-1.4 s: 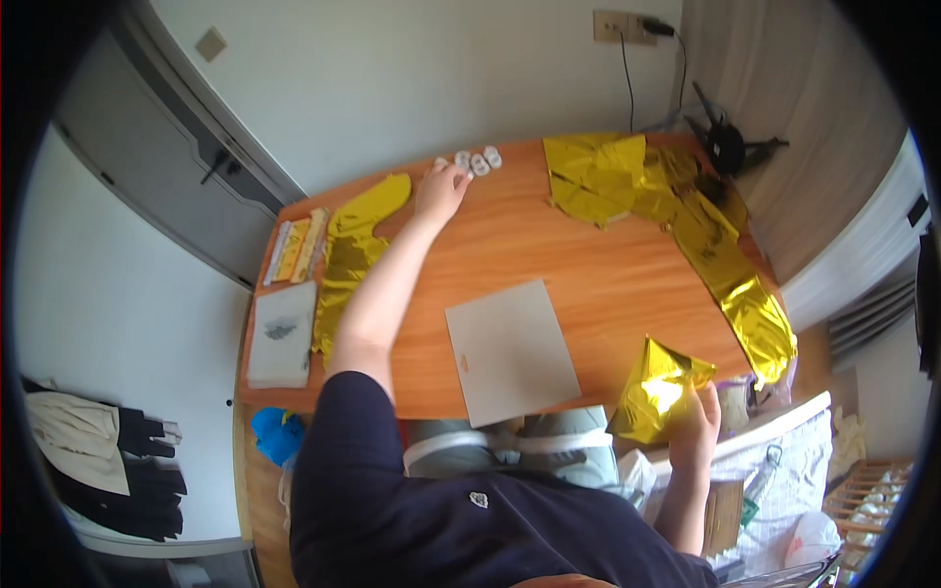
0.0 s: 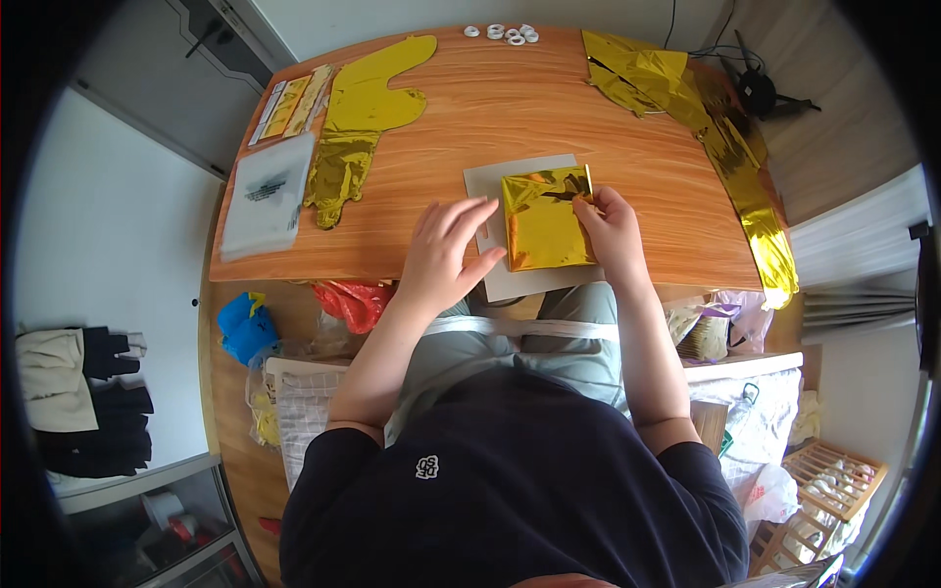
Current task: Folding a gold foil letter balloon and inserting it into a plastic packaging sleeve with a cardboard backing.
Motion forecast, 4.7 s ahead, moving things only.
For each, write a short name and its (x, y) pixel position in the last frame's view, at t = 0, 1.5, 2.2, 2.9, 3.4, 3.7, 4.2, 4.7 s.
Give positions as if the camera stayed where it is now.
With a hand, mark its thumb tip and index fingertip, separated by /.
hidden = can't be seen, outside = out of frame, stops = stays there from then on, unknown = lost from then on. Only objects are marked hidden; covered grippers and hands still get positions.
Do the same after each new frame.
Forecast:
left hand: (504, 257)/(495, 206) (528, 277)/(531, 199) (538, 265)/(538, 205) (532, 270)/(533, 212) (525, 283)/(529, 207) (517, 301)/(530, 215) (482, 308)/(507, 248) (285, 191)/(272, 173)
right hand: (576, 197)/(574, 197) (536, 245)/(543, 187) (534, 279)/(551, 185) (518, 239)/(524, 184) (512, 260)/(525, 184) (512, 277)/(527, 186) stops

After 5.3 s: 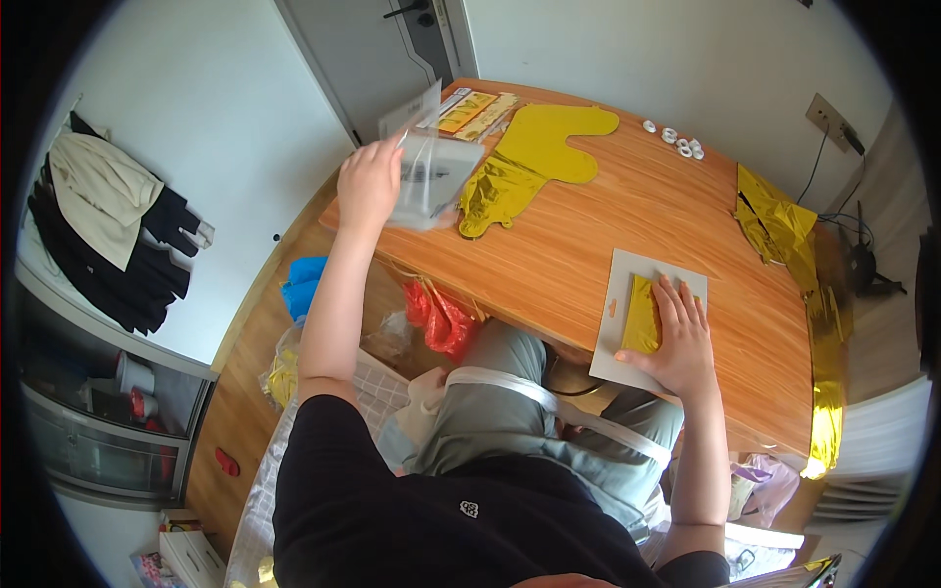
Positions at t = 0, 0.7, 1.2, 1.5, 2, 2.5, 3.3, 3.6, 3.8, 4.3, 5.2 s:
folded gold foil balloon: (655, 317) (658, 316) (676, 304) (678, 304) (671, 307) (670, 308) (665, 317) (657, 315) (653, 311) (638, 307) (638, 319)
grey cardboard backing: (651, 323) (653, 322) (674, 309) (674, 310) (674, 311) (671, 309) (666, 318) (656, 316) (651, 312) (638, 308) (637, 314)
clear plastic packaging sleeve: (412, 151) (545, 263) (542, 274) (557, 282) (572, 275) (565, 275) (589, 270) (592, 267) (590, 263) (588, 279) (588, 284)
left hand: (401, 157)/(401, 140) (575, 280)/(586, 231) (590, 323)/(613, 282) (617, 325)/(627, 272) (620, 292)/(627, 259) (600, 279)/(607, 244) (639, 281)/(641, 247) (640, 281)/(646, 253) (638, 277)/(643, 250) (621, 291)/(630, 251) unknown

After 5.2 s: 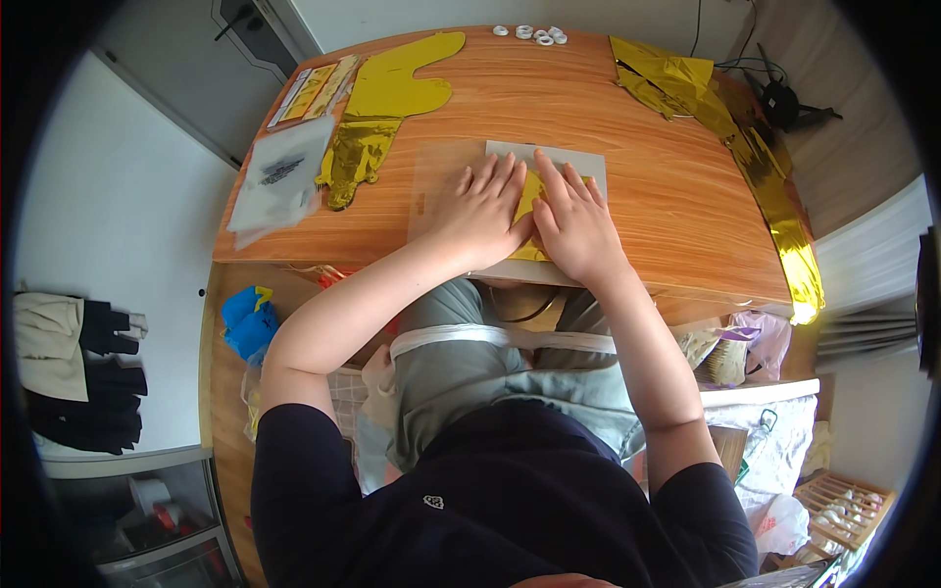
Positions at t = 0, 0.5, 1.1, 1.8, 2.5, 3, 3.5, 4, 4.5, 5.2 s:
folded gold foil balloon: (544, 219) (541, 219) (536, 219) (532, 217) (497, 214) (476, 207) (484, 204) (502, 210) (537, 235) (535, 211)
grey cardboard backing: (541, 215) (540, 216) (536, 217) (526, 215) (494, 216) (473, 213) (481, 210) (499, 214) (542, 227) (537, 213)
clear plastic packaging sleeve: (475, 204) (477, 207) hidden hidden (486, 216) (480, 215) (488, 211) (506, 218) (548, 236) (544, 222)
right hand: (541, 201)/(543, 154) (544, 205)/(547, 153) (560, 209)/(580, 173) (572, 256)/(579, 197) (545, 257)/(544, 207) (522, 255)/(526, 201) (535, 262)/(538, 220) (804, 201)/(803, 200) (802, 207)/(802, 216) (710, 206)/(707, 187)

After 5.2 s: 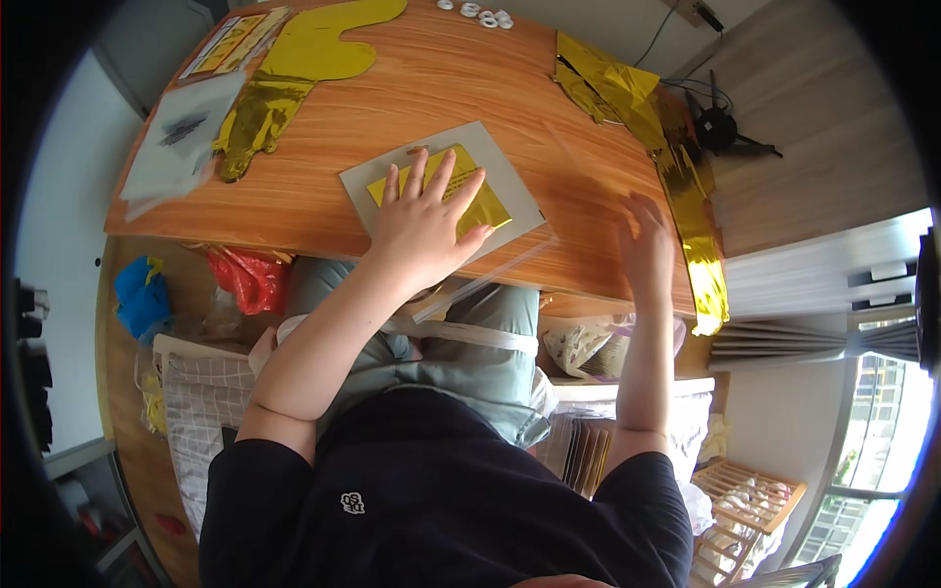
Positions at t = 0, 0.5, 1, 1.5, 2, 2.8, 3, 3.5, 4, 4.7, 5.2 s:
folded gold foil balloon: (440, 200) (446, 198) (447, 196) (452, 201) (446, 198) (446, 205) (444, 211) (444, 208) (448, 212) (452, 218) (460, 223)
grey cardboard backing: (441, 201) (449, 199) (443, 200) (451, 205) (448, 201) (446, 208) (445, 213) (449, 209) (450, 205) (454, 217) (459, 220)
clear plastic packaging sleeve: (447, 212) (452, 208) (448, 210) (456, 213) (453, 212) (449, 217) (447, 223) (451, 219) (452, 215) (455, 224) (459, 227)
thin clear plastic straw: (588, 172) (475, 143) (484, 159) (540, 193) (565, 250) hidden hidden hidden hidden hidden hidden
left hand: (485, 227)/(477, 171) (489, 229)/(484, 173) (491, 228)/(486, 173) (493, 228)/(488, 174) (480, 215)/(481, 170) (486, 236)/(487, 178) (485, 246)/(487, 186) (485, 232)/(485, 184) unknown
right hand: (625, 215)/(625, 196) (477, 141)/(478, 130) (516, 188)/(517, 178) (549, 201)/(553, 197) (571, 265)/(577, 258) (532, 255)/(531, 231) (518, 275)/(509, 251) (470, 306)/(489, 261) (452, 306)/(491, 247) (463, 308)/(502, 255) (453, 314)/(480, 264)

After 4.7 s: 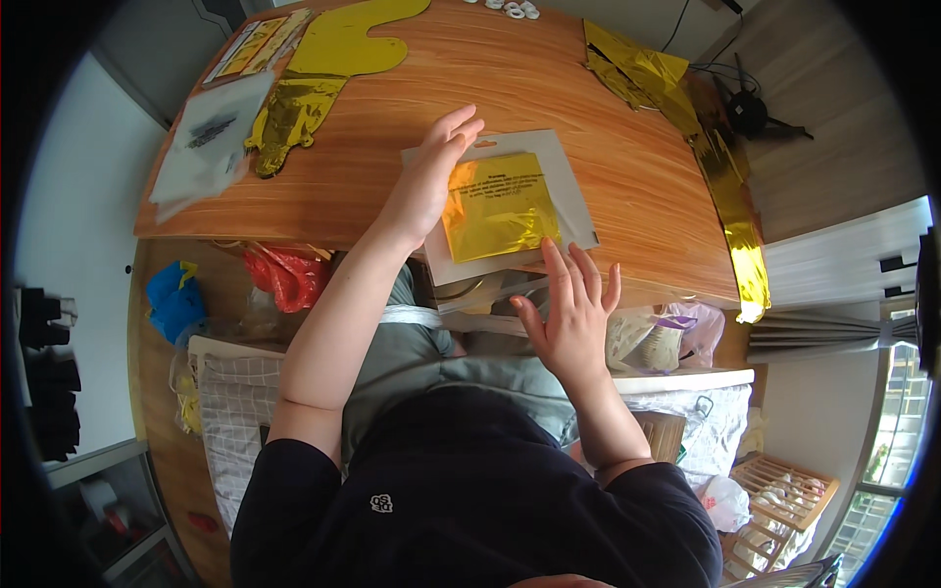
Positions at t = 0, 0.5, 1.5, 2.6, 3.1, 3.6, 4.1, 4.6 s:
left hand: (462, 132)/(474, 110) (475, 152)/(487, 122) (488, 162)/(497, 131) (513, 235)/(530, 184) stops
right hand: (513, 298)/(551, 242) (503, 303)/(529, 251) (473, 313)/(492, 249) (530, 293)/(561, 249) (532, 295)/(557, 256) (536, 292)/(565, 255) (537, 288)/(557, 254) (536, 285)/(560, 248)

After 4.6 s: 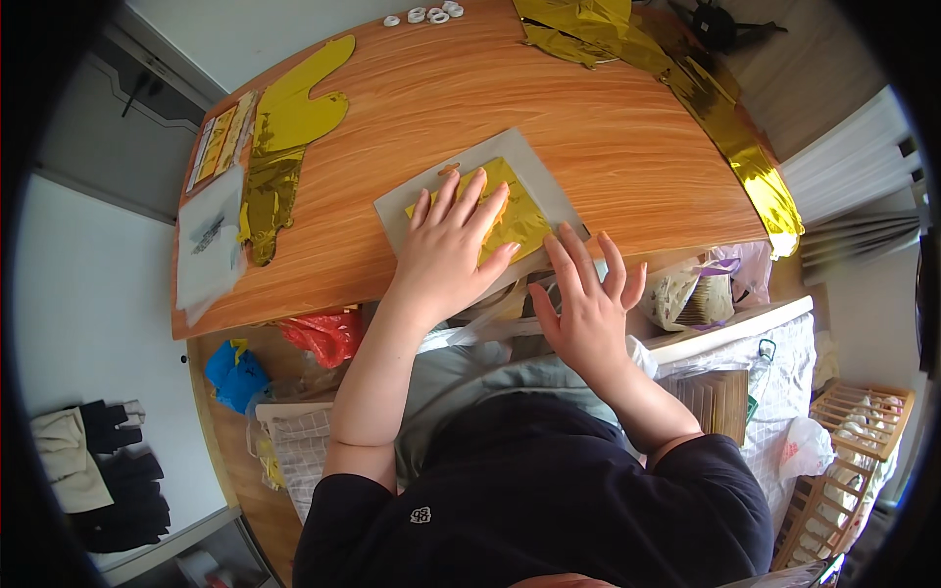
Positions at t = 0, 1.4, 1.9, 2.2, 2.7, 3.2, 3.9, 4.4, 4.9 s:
folded gold foil balloon: (479, 218) (472, 228) (476, 229) (483, 230) (465, 239) (464, 239) (468, 253) (476, 245) (478, 256)
grey cardboard backing: (481, 218) (468, 228) (472, 229) (479, 230) (464, 238) (462, 238) (466, 250) (473, 238) (476, 250)
clear plastic packaging sleeve: (484, 226) (471, 235) (476, 237) (482, 238) (466, 245) (464, 246) (467, 252) (473, 239) (476, 250)
right hand: (541, 288)/(553, 245) (474, 333)/(458, 326) (464, 339)/(448, 337) (480, 337)/(464, 336) (769, 257)/(767, 266) (555, 307)/(549, 268) (566, 299)/(574, 294) (566, 292)/(573, 293) (569, 294)/(578, 283)

